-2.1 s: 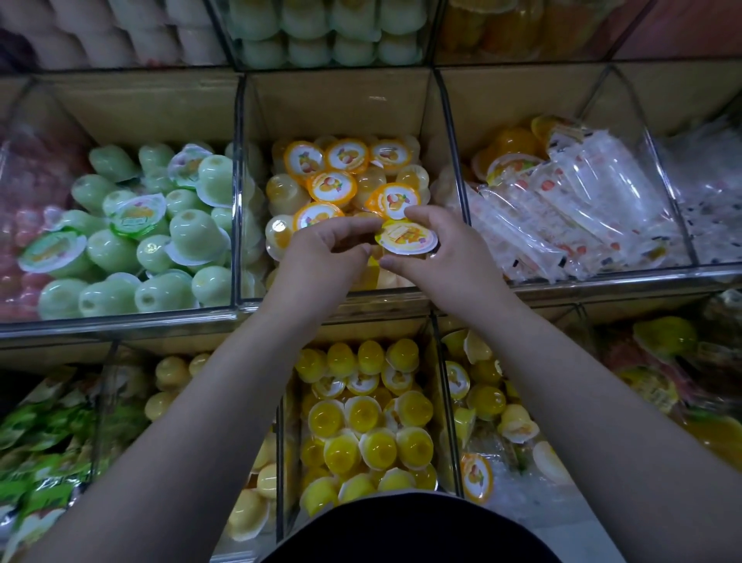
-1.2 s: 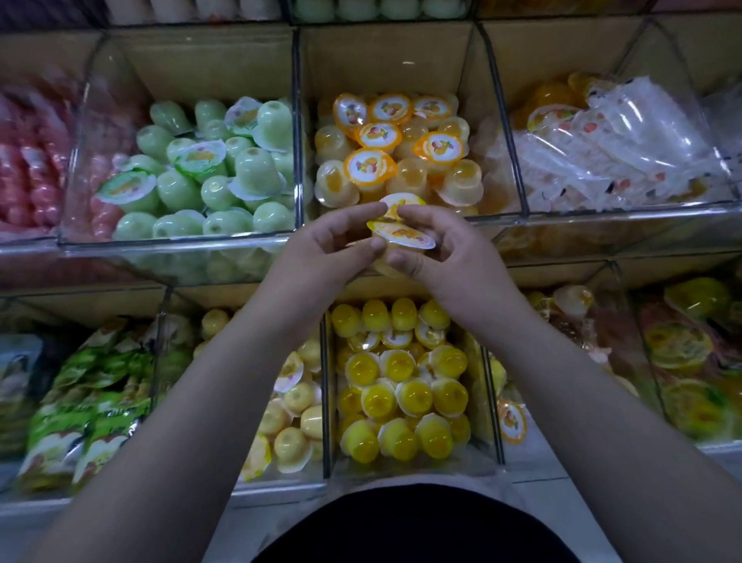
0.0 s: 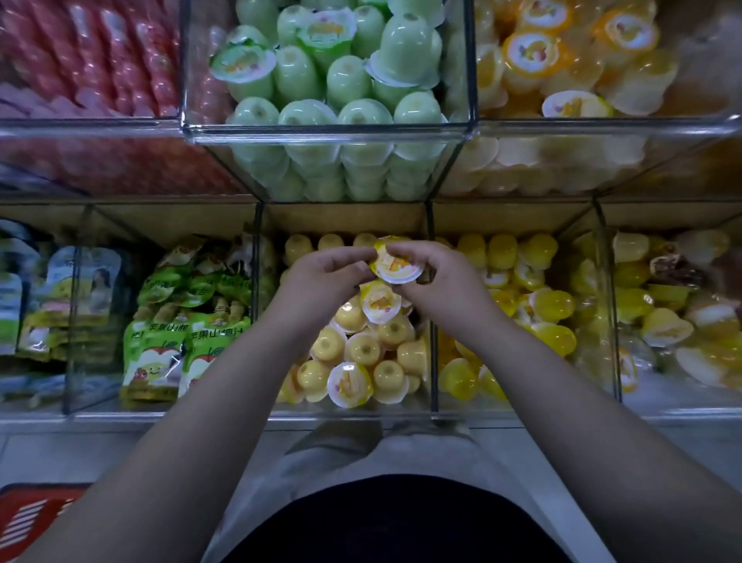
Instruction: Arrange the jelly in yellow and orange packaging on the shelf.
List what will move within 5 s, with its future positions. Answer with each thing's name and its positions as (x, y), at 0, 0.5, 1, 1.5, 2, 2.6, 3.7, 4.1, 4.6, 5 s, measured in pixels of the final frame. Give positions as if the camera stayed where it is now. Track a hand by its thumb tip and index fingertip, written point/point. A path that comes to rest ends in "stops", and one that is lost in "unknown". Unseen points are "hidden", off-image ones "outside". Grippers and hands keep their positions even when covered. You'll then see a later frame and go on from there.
yellow-lidded jelly cup: (397, 265) (385, 267) (383, 254) stops
yellow-lidded jelly cup: (576, 107) (576, 107) (576, 107) (576, 107) (576, 107) (576, 107) (576, 107) (576, 107) (595, 70) (569, 58)
left hand: (361, 265)/(378, 252) (366, 269)/(373, 257) (368, 273)/(371, 256) (372, 263)/(377, 261) (367, 238)/(373, 228) (387, 190)/(423, 182) outside (598, 10)/(596, 24) (592, 28)/outside (530, 53)/outside
right hand: (392, 285)/(385, 245) (380, 276)/(376, 249) (374, 266)/(378, 250) (386, 262)/(393, 241) (390, 244)/(391, 231) (494, 187)/(441, 176) outside outside/(575, 48) outside/(625, 1) (605, 23)/outside

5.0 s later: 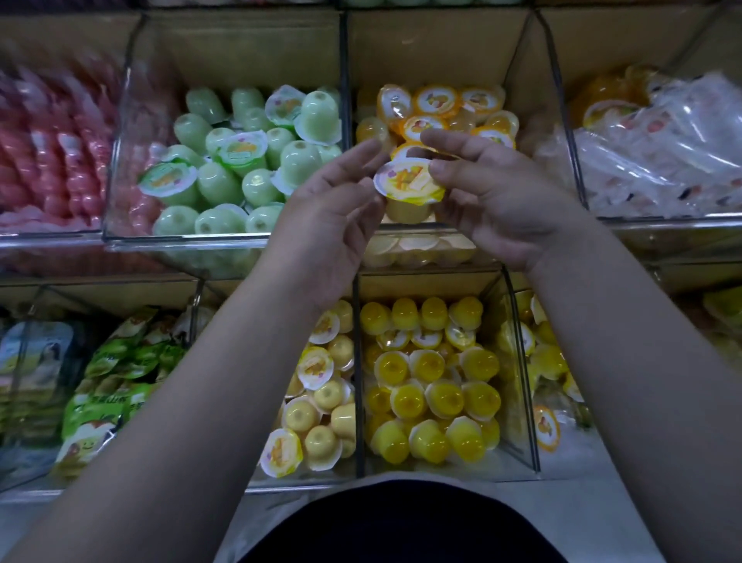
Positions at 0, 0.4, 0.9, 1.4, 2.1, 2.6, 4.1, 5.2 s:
yellow-lidded jelly cup: (408, 186) (341, 248) (311, 334) (300, 374) (286, 389) (266, 375) stops
left hand: (370, 187)/(381, 149) (290, 229)/(307, 202) (269, 315)/(283, 299) (269, 357)/(284, 344) (261, 390)/(280, 367) (247, 371)/(248, 349) (258, 349)/(267, 334) (390, 312)/(408, 297)
right hand: (425, 165)/(418, 137) (338, 238)/(331, 204) (301, 334)/(299, 309) (292, 372)/(300, 346) (275, 390)/(285, 366) (263, 367)/(271, 352) (280, 336)/(278, 337) (476, 322)/(444, 311)

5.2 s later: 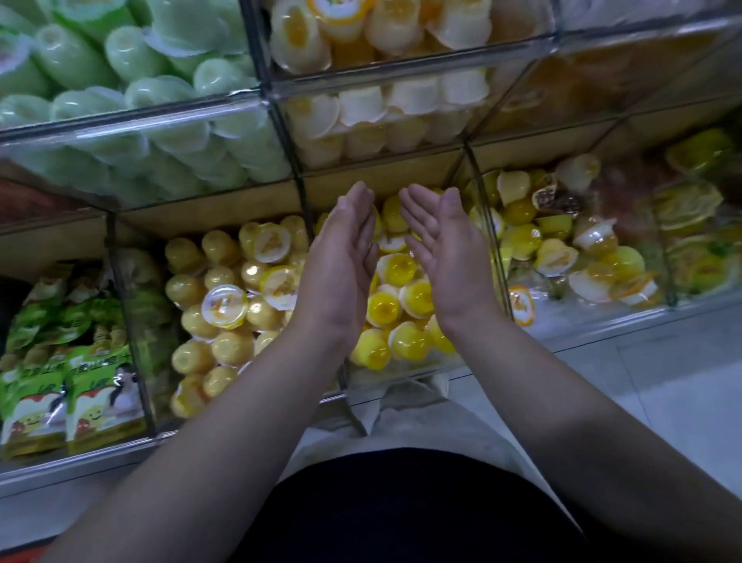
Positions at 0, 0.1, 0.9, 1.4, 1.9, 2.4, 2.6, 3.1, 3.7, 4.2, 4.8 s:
brown snack packet: (554, 200) (554, 200) (554, 200) (554, 200) (554, 200) (554, 200) (555, 205) (554, 221) (669, 192) outside outside
left hand: (344, 196)/(363, 180) (376, 188)/(392, 173) (512, 156)/(511, 143) (553, 157)/(547, 152) (609, 138)/(584, 145) (585, 171)/(599, 166) (578, 176)/(556, 178) (561, 195)/(548, 194) (673, 169)/(692, 155) outside outside
right hand: (445, 191)/(407, 187) (473, 179)/(436, 176) (594, 147)/(559, 145) (647, 164)/(600, 161) (681, 125)/(637, 140) (624, 154)/(593, 173) (604, 169)/(576, 178) (601, 203)/(586, 209) (709, 178)/(716, 172) outside outside

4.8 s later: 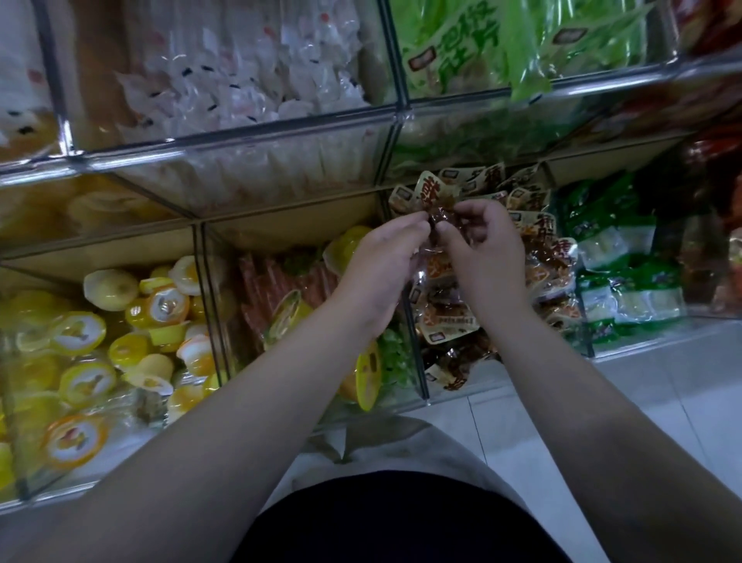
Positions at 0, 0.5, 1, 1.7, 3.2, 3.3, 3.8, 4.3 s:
brown snack packet: (441, 226) (465, 209) (444, 222) hidden hidden hidden hidden hidden
orange-lidded jelly cup: (198, 352) (198, 352) (198, 352) (198, 352) (198, 352) (198, 352) (192, 357) (164, 359)
left hand: (423, 231)/(440, 218) (458, 214)/(471, 215) (439, 203)/(441, 212) (333, 206)/(363, 201) (37, 322)/(110, 309) (56, 322)/(126, 313) (124, 316)/(182, 326) (114, 332)/(158, 340)
right hand: (442, 222)/(455, 209) (464, 201)/(473, 190) (452, 242)/(447, 211) (429, 198)/(400, 190) (153, 318)/(181, 310) (161, 313)/(192, 311) (193, 310)/(206, 325) (184, 317)/(191, 330)

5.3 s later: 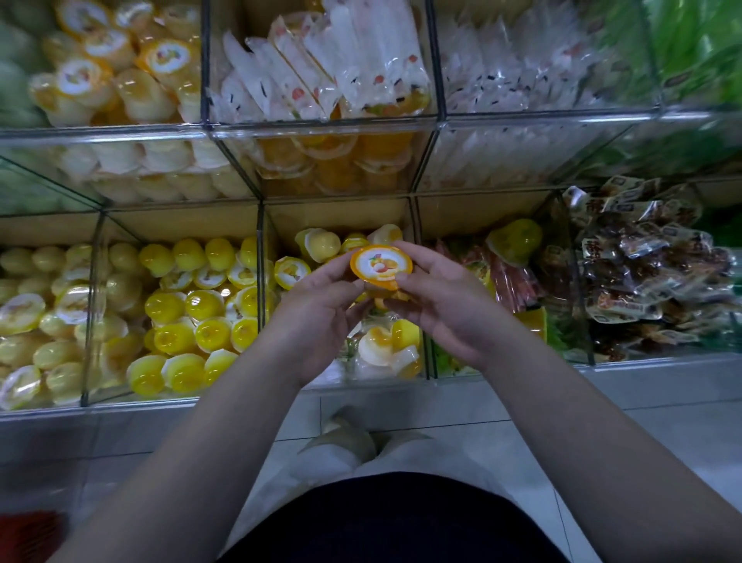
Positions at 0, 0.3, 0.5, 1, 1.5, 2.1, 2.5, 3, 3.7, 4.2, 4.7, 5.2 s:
orange-lidded jelly cup: (380, 266) (404, 261) (423, 258) (461, 236) (356, 192) (148, 133) (52, 92) (123, 71) (152, 112) (161, 120) stops
left hand: (363, 286)/(379, 255) (383, 281)/(403, 249) (398, 280)/(398, 233) (436, 264)/(429, 205) (340, 224)/(334, 163) (142, 168)/(128, 105) (41, 115)/(12, 49) (88, 76)/(107, 58) (127, 90)/(135, 104) (111, 71)/(132, 80) (7, 29)/(93, 32) (134, 130)/(207, 129)
right hand: (392, 279)/(386, 246) (417, 278)/(411, 236) (438, 275)/(430, 230) (501, 267)/(465, 201) (380, 212)/(371, 163) (168, 156)/(166, 103) (77, 116)/(82, 65) (112, 33)/(129, 34) (132, 65)/(144, 89) (140, 30)/(126, 63) (172, 21)/(134, 52) (273, 120)/(230, 137)

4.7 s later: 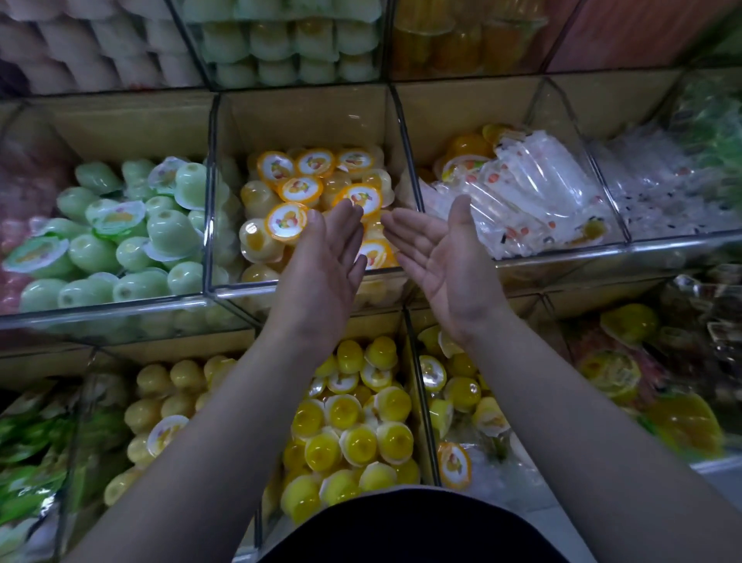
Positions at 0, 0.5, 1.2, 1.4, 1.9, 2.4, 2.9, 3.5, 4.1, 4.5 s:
orange-lidded jelly cup: (453, 464) (453, 464) (453, 464) (453, 464) (454, 472) (463, 451) (469, 400) (436, 336) (357, 254) (329, 235)
left hand: (316, 211)/(353, 200) (395, 280)/(434, 268) (447, 328)/(470, 327) (444, 349)/(466, 351) (441, 368)/(453, 376) unknown
right hand: (458, 199)/(388, 214) (543, 272)/(467, 278) (525, 330)/(483, 342) (491, 366)/(468, 381) (456, 455)/(449, 456) (466, 432)/(468, 439) (475, 382)/(477, 387) (451, 312)/(447, 313) (379, 242)/(369, 223) (350, 229)/(345, 209)

